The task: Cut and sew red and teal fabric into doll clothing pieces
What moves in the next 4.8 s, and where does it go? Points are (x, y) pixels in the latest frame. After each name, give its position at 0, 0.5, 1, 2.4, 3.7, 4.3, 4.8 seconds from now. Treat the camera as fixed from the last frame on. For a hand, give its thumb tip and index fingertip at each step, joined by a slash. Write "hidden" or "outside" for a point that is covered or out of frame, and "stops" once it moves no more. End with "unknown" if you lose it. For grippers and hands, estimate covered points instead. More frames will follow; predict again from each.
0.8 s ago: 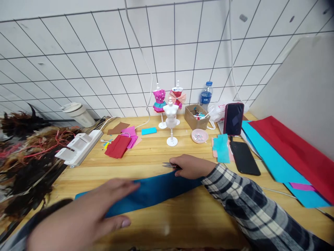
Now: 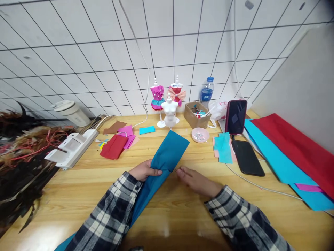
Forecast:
right hand: (176, 172)/(178, 181) (173, 175)/(173, 186) (174, 174)/(174, 186) stops

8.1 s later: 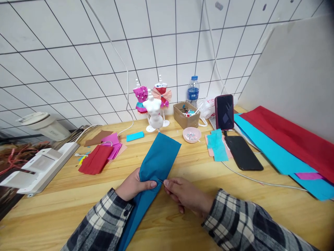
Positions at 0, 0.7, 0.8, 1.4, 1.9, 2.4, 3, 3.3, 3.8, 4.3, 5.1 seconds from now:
long teal fabric strip: (147, 195) (146, 194) (145, 195) (145, 198) (144, 200) (142, 199) (145, 202) (145, 203) (146, 199) (148, 199) (148, 202)
left hand: (156, 184)/(161, 173) (154, 183)/(159, 173) (154, 184)/(160, 174) (157, 187)/(163, 178) (158, 189)/(165, 173) (155, 187)/(162, 173) (157, 192)/(164, 177) (158, 192)/(165, 173) (157, 184)/(163, 169) stops

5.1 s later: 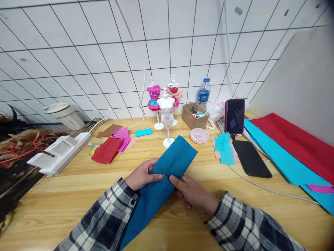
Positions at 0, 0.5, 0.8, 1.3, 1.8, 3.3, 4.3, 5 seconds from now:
right hand: (170, 176)/(175, 189) (169, 175)/(175, 188) (169, 176)/(175, 189) (169, 175)/(172, 189) (168, 176)/(169, 186) (169, 176)/(171, 186) (169, 175)/(163, 180) (168, 175)/(162, 177)

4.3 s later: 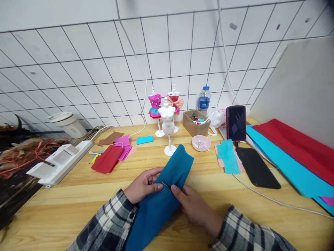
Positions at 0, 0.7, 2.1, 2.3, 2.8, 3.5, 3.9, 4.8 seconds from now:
long teal fabric strip: (154, 206) (153, 210) (154, 210) (153, 211) (151, 217) (155, 210) (154, 213) (152, 212)
small thread snips: (168, 187) (169, 185) hidden (168, 187) (169, 189) (176, 181) (171, 188) (166, 183)
left hand: (164, 187)/(170, 169) (166, 188)/(170, 169) (164, 187)/(166, 160) (165, 188)/(166, 161) (166, 191)/(171, 174) (165, 189)/(169, 172) (167, 192)/(170, 175) (167, 191)/(173, 172)

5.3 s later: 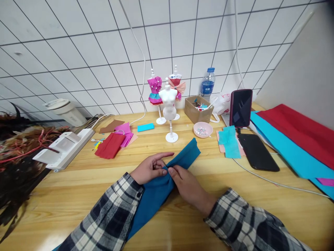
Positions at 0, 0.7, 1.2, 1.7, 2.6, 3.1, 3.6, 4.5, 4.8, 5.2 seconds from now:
long teal fabric strip: (154, 194) (154, 196) (155, 197) (156, 197) (206, 176) (299, 117) stops
short teal fabric piece: hidden hidden hidden (184, 152) (184, 150) (180, 152) (175, 156) (170, 170) (173, 164) (172, 173)
small thread snips: (167, 168) (167, 167) (167, 167) (170, 163) hidden hidden (193, 153) (183, 156) (200, 147) (198, 151)
left hand: (169, 173)/(173, 154) (169, 173)/(171, 152) (169, 173)/(171, 151) (167, 171)/(168, 149) (172, 160)/(176, 155) (175, 167)/(177, 155) (167, 158)/(175, 156) (165, 160)/(156, 148) (154, 157)/(152, 152) (148, 173)/(145, 159)
right hand: (170, 168)/(170, 178) (169, 167)/(169, 177) (169, 167)/(169, 178) (172, 168)/(172, 174) (256, 168)/(252, 159) unknown

